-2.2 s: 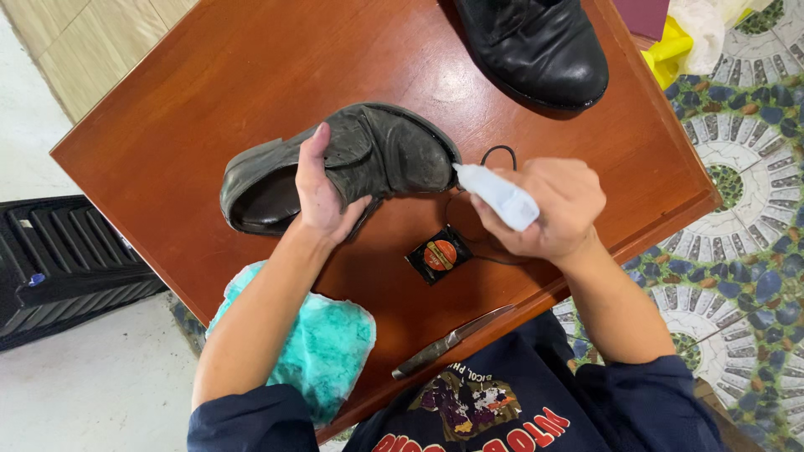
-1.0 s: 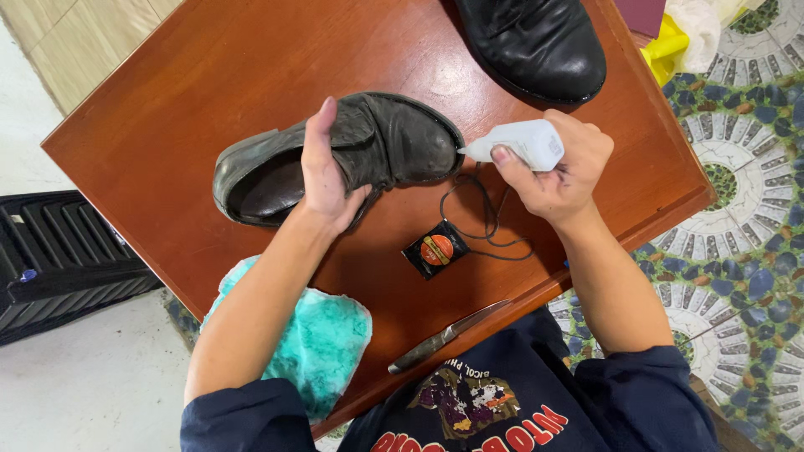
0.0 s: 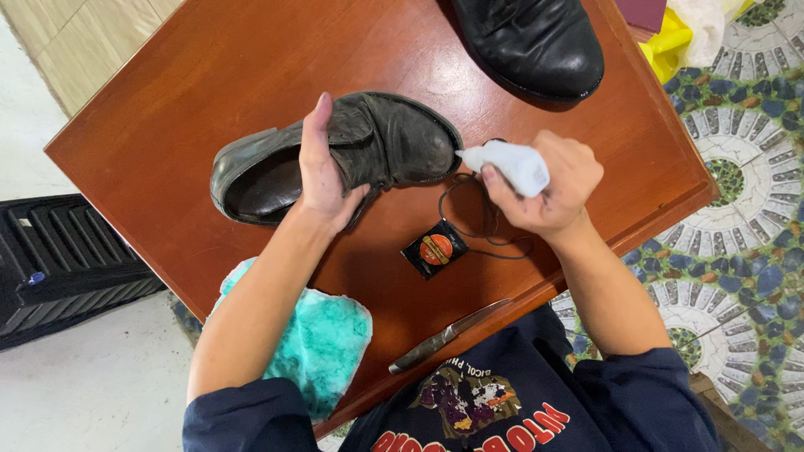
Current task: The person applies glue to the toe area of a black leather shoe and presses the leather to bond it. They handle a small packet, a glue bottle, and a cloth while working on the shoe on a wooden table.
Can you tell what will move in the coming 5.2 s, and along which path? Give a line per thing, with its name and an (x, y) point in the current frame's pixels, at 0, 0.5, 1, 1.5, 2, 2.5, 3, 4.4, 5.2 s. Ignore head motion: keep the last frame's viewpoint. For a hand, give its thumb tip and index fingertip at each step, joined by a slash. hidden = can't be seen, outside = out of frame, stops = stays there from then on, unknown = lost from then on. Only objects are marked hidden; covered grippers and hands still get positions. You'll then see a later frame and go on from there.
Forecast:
dusty black leather shoe: (344, 153) (349, 151) (324, 152) (313, 156) (289, 173) (289, 173) (269, 201) (271, 204) (285, 200)
white glue bottle: (509, 164) (509, 188) (595, 165) (579, 177) (469, 203) (353, 266) (337, 278) (306, 309) (303, 307)
left hand: (320, 97)/(385, 106) (319, 97)/(381, 104) (267, 102)/(297, 136) (297, 136)/(282, 142) (399, 262)/(387, 227) (358, 274)/(353, 266) (337, 285)/(337, 273) (292, 320)/(302, 292) (289, 317)/(299, 289)
right hand: (486, 162)/(505, 158) (489, 179)/(513, 170) (596, 168)/(591, 162) (581, 193)/(600, 172) (478, 222)/(483, 192) (430, 236)/(406, 204) (361, 204)/(336, 206) (363, 257)/(323, 248) (366, 249)/(327, 247)

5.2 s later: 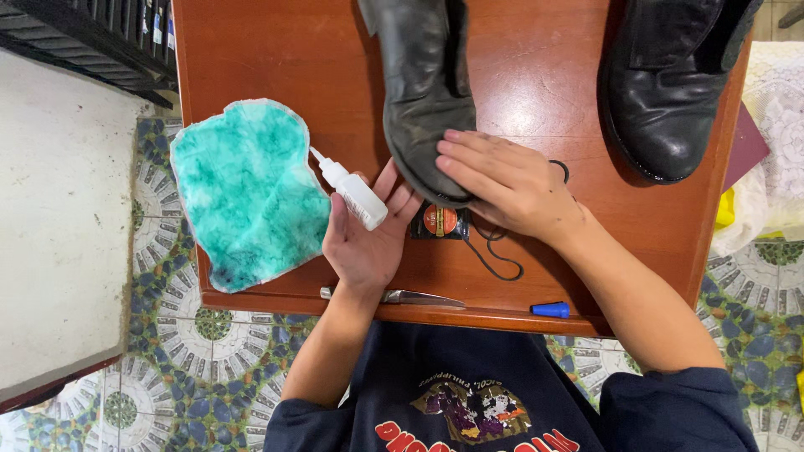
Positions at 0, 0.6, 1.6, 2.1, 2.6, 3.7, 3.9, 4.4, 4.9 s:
dusty black leather shoe: (422, 82) (411, 89) (409, 96) (419, 128) (427, 112) (453, 83) (448, 102) (469, 115) (455, 134)
white glue bottle: (354, 193) (341, 198) (395, 280) (425, 305) (477, 282) (639, 273) (642, 261) (648, 278) (665, 285)
left hand: (332, 193)/(366, 174) (355, 203)/(337, 187) (379, 280)/(381, 233) (421, 299)/(454, 301) (450, 295)/(468, 254) (399, 80)/(416, 53) (400, 148)/(400, 108) (412, 134)/(428, 129) (417, 155)/(426, 153)
right hand: (460, 184)/(443, 155) (445, 191)/(430, 173) (442, 182)/(425, 166) (450, 174)/(432, 156) (487, 181)/(458, 152) (605, 278)/(631, 265) (603, 269)/(630, 259) (613, 283)/(637, 271) (613, 284)/(641, 275)

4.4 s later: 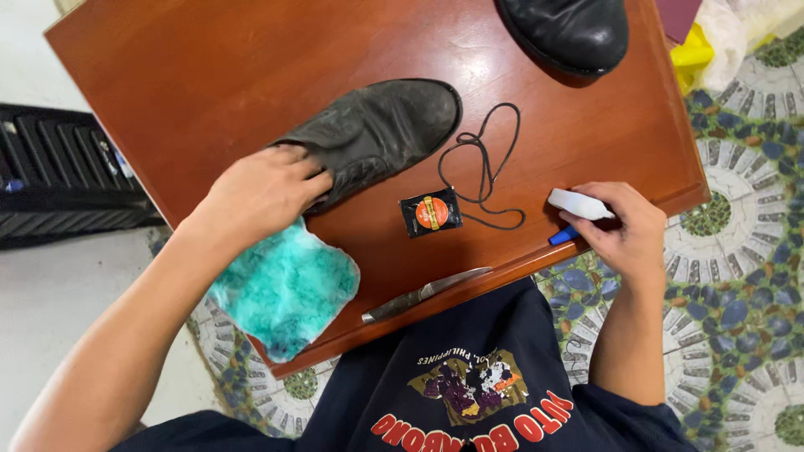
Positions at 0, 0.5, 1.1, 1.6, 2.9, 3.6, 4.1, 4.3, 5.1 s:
dusty black leather shoe: (354, 138) (367, 151) (360, 144) (362, 152) (356, 182) (376, 233) (378, 220) (372, 213) (253, 169)
white glue bottle: (578, 205) (584, 209) (587, 219) (550, 229) (522, 239) stops
blue bottle cap: (563, 235) (563, 235) (563, 235) (573, 279) hidden hidden hidden hidden hidden
left hand: (305, 189)/(319, 175) (338, 192)/(346, 184) (371, 167)/(394, 133) (377, 161)/(406, 127) (421, 180)/(427, 142) (398, 258)/(424, 231) (354, 237)/(365, 214) (340, 243)/(354, 221) (333, 230)/(327, 188)
right hand: (569, 213)/(584, 191) (568, 215)/(586, 195) (570, 227)/(591, 206) (565, 248)/(564, 218) (447, 133)/(418, 107) (482, 187)/(455, 168) (474, 174)/(471, 164) (467, 176)/(473, 157) (360, 203)/(348, 182)

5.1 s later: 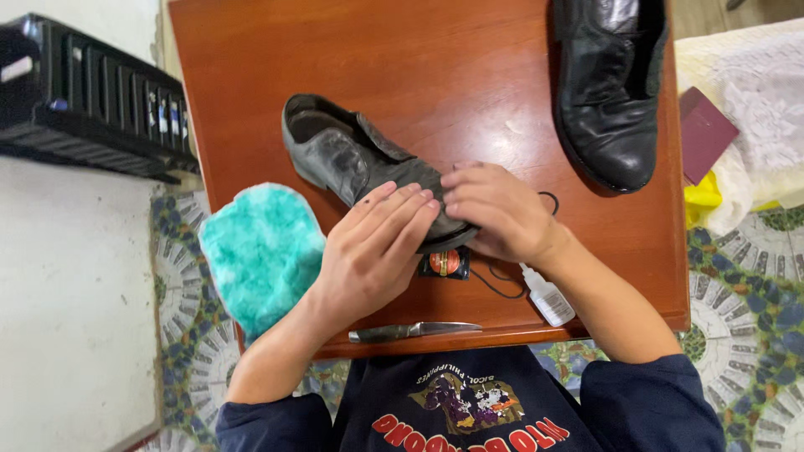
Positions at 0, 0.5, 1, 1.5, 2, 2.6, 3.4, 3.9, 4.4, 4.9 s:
dusty black leather shoe: (371, 166) (341, 171) (370, 159) (384, 139) (382, 138) (389, 130) (403, 129) (415, 135) (427, 131) (421, 119)
left hand: (413, 242)/(433, 205) (380, 242)/(386, 224) (401, 242)/(411, 227) (401, 247)/(413, 229) (383, 246)/(394, 227) (387, 231)/(401, 225) (374, 212)/(388, 201) (393, 219)/(406, 205) (412, 207)/(422, 201) (401, 192)/(413, 187)
right hand: (444, 226)/(450, 205) (406, 230)/(408, 213) (438, 245)/(432, 218) (435, 250)/(426, 223) (432, 223)/(413, 207) (431, 230)/(415, 215) (435, 200)/(422, 187) (429, 222)/(425, 201) (449, 226)/(444, 205) (460, 228)/(449, 206)

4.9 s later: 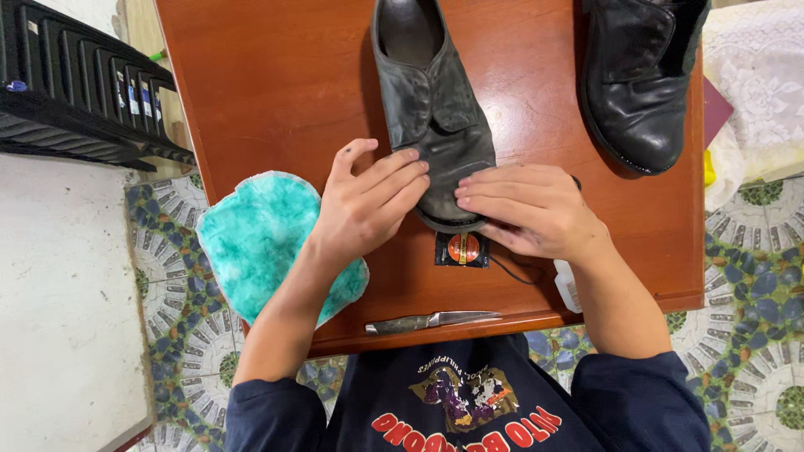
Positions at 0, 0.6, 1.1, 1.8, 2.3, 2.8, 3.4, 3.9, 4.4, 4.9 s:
dusty black leather shoe: (432, 105) (427, 103) (428, 100) (424, 93) (425, 91) (427, 90) (425, 88) (436, 88) (429, 72) (426, 71)
polished black leather shoe: (638, 65) (638, 65) (638, 65) (638, 65) (638, 65) (638, 65) (638, 65) (638, 65) (707, 82) (793, 68)
left hand: (410, 185)/(423, 179) (421, 212)/(437, 204) (431, 208)/(444, 203) (424, 202)/(440, 192) (426, 202)/(442, 196) (427, 199)/(443, 194) (427, 198)/(444, 194) (430, 200)/(446, 193) (423, 198)/(438, 189) (425, 197)/(434, 189)
right hand: (473, 221)/(463, 199) (463, 218)/(457, 195) (465, 215)/(458, 199) (463, 209)/(457, 187) (459, 206)/(452, 186) (460, 203)/(457, 190) (459, 203)/(459, 191) (474, 217)/(477, 191) (667, 180)/(686, 150) (640, 195)/(659, 174)

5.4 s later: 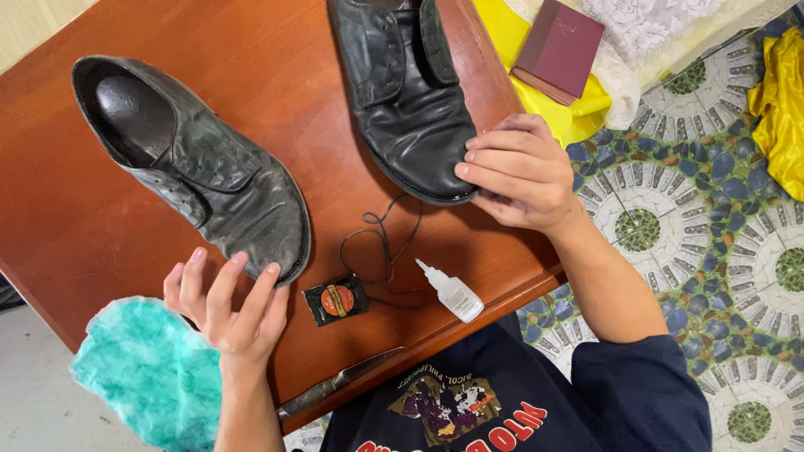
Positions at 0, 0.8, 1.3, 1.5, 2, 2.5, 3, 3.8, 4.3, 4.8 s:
polished black leather shoe: (402, 83) (404, 62) (406, 62) (405, 73) (405, 75) (405, 75) (397, 83) (401, 77) (397, 77) (393, 73)
right hand: (462, 182)/(460, 168) (465, 135)/(441, 110) (475, 129)/(456, 113) (473, 133)/(447, 121) (456, 139)/(438, 125) (451, 146)/(437, 132) (441, 169)/(425, 148) (445, 155)/(436, 147) (439, 164)/(430, 151) (435, 160)/(432, 136)

